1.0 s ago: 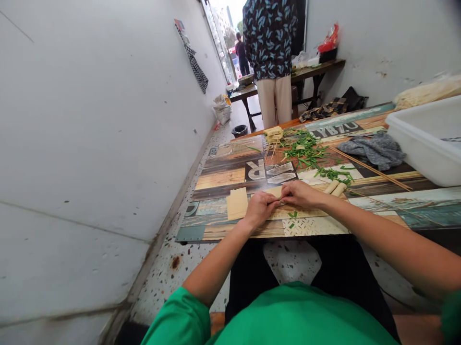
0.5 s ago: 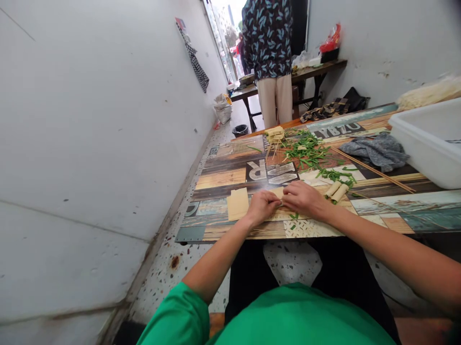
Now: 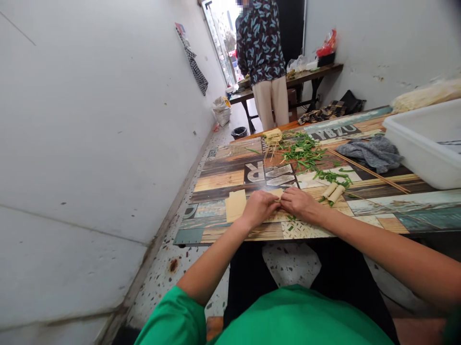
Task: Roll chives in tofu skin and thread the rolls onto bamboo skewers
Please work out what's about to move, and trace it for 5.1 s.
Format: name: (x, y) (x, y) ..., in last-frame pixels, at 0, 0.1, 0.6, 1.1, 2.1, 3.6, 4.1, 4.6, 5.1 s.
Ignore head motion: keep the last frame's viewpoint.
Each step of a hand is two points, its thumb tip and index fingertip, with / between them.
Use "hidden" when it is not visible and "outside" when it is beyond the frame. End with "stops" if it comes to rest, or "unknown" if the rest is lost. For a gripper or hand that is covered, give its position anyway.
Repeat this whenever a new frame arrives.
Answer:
tofu skin wrapper: (278, 196) (278, 196) (278, 196) (278, 197) (277, 196) (276, 192) (276, 190) (278, 189) (289, 190)
left hand: (280, 205)/(280, 201) (281, 209)/(279, 207) (279, 204)/(279, 208) (281, 207)/(277, 204) (279, 199)/(275, 200) (275, 193)/(276, 195) (277, 192)/(276, 195) (277, 192)/(275, 195) (290, 193)/(288, 197)
right hand: (278, 206)/(284, 208) (277, 205)/(283, 207) (280, 204)/(282, 204) (279, 202)/(283, 206) (278, 201)/(285, 203) (277, 196)/(279, 197) (279, 189)/(279, 192) (292, 188)/(290, 188) (375, 211)/(368, 212)

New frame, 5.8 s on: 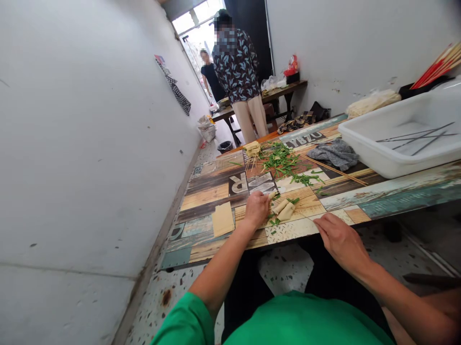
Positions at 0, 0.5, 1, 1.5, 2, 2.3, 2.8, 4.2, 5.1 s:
bamboo skewer with tofu skin rolls: (285, 209) (283, 208) (280, 207) (277, 206) (279, 204) (281, 203) (308, 188) stops
tofu skin wrapper: (271, 196) (272, 195) (271, 196) (272, 198) (273, 197) (274, 196) (301, 183) stops
tofu skin wrapper: hidden hidden hidden hidden hidden (223, 218) (223, 217) (261, 215) (261, 215)
left hand: (270, 198)/(269, 204) (269, 198)/(268, 206) (269, 198)/(266, 207) (268, 199)/(268, 207) (272, 207)/(274, 208) (277, 211)/(279, 212) (224, 226)/(225, 220) (238, 242)/(237, 223) (225, 240)/(227, 222)
right hand: (317, 224)/(313, 230) (315, 225)/(313, 230) (312, 221)/(312, 229) (305, 215)/(304, 222) (307, 213)/(306, 216) (307, 211)/(305, 215) (334, 196)/(335, 194) (278, 211)/(277, 213) (282, 160)/(280, 154)

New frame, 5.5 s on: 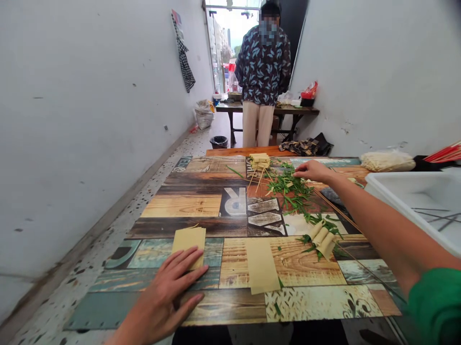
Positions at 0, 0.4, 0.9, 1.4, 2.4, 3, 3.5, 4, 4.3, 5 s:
handful of cut chives: hidden hidden hidden hidden hidden (284, 185) (275, 188) (296, 185) (293, 198) (256, 257)
left hand: (199, 292)/(210, 266) (198, 292)/(211, 265) (197, 293)/(210, 266) (197, 293)/(210, 266) (197, 295)/(209, 267) (197, 295)/(210, 266) (196, 295)/(209, 267) (196, 295)/(208, 268) (196, 296)/(208, 268) (222, 308)/(232, 295)
right hand: (291, 175)/(297, 176) (296, 181)/(302, 182) (288, 200)/(302, 200) (300, 185)/(301, 189) (318, 191)/(324, 195) (304, 195)/(308, 197) (276, 196)/(279, 194) (301, 188)/(306, 190) (295, 202)/(296, 201) (265, 262)/(263, 255)

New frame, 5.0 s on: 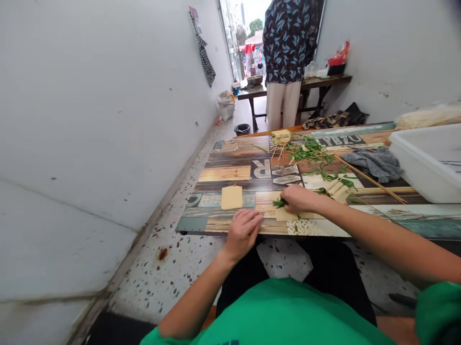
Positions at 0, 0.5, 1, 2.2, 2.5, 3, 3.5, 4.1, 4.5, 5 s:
handful of cut chives: (279, 202) (288, 203) (288, 204) (289, 207) (289, 207) (292, 208) (285, 206) (282, 208) (287, 206) (286, 206)
left hand: (258, 221)/(264, 216) (289, 210)/(287, 191) (285, 210)/(286, 200) (284, 215)/(285, 201) (282, 210)/(285, 202) (289, 209)/(287, 208) (263, 179)/(264, 177) (276, 204)/(277, 200) (287, 220)/(287, 206) (285, 221)/(284, 213)
right hand: (286, 205)/(286, 203) (301, 207)/(299, 202) (292, 213)/(288, 203) (297, 203)/(296, 202) (297, 211)/(296, 207) (297, 208)/(297, 207) (298, 206)/(297, 210) (287, 203)/(287, 208) (292, 201)/(290, 203) (288, 220)/(290, 218)

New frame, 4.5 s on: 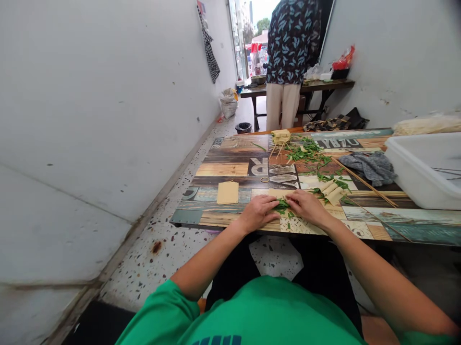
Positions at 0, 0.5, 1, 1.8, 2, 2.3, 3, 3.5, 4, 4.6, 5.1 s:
tofu skin wrapper: (282, 209) (281, 210) (281, 204) (284, 197) (282, 196) (282, 195) (284, 194) stops
left hand: (282, 217)/(282, 204) (279, 219)/(279, 211) (278, 207)/(280, 210) (279, 201)/(283, 201) (277, 200)/(283, 194) (280, 208)/(277, 206) (280, 202)/(278, 205) (281, 205)/(278, 205) (279, 201)/(280, 203) stops
right hand: (288, 200)/(285, 201) (282, 217)/(284, 215) (283, 209)/(283, 208) (285, 203)/(284, 205) (280, 206)/(282, 206) (279, 205)/(283, 208) (281, 203)/(282, 206) (280, 202)/(281, 206) (279, 201)/(282, 204) (282, 202)/(284, 202) (281, 197)/(286, 203)

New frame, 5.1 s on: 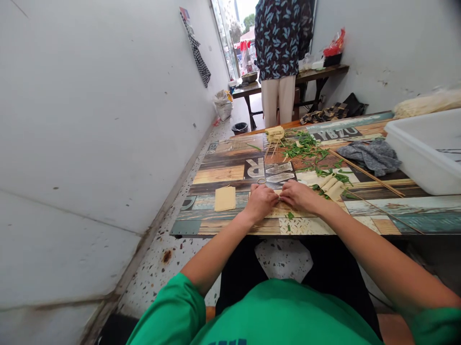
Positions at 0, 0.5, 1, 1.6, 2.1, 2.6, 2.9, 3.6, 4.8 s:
bamboo skewer with tofu skin rolls: (333, 188) (333, 188) (335, 188) (327, 196) (297, 207) (293, 204) (294, 204) (291, 202) (288, 197)
tofu skin wrapper: (327, 182) (327, 182) (328, 182) (321, 189) (291, 201) (289, 198) (289, 198) (285, 196) (284, 193)
bare bamboo skewer: hidden hidden hidden hidden hidden hidden hidden (364, 172) (354, 165)
left hand: (279, 199)/(277, 204) (278, 192)/(279, 195) (279, 193)/(277, 197) (279, 192)/(278, 193) (278, 191)/(277, 194) (279, 190)/(276, 197) (280, 189)/(276, 198) (281, 191)/(277, 199) (285, 208)/(282, 197)
right hand: (279, 198)/(285, 203) (279, 195)/(283, 198) (344, 197)/(345, 195) (353, 214)/(349, 215) (324, 223)/(320, 225) (322, 220)/(318, 226) (322, 220)/(320, 229) (318, 216)/(317, 224) (371, 174)/(368, 176)

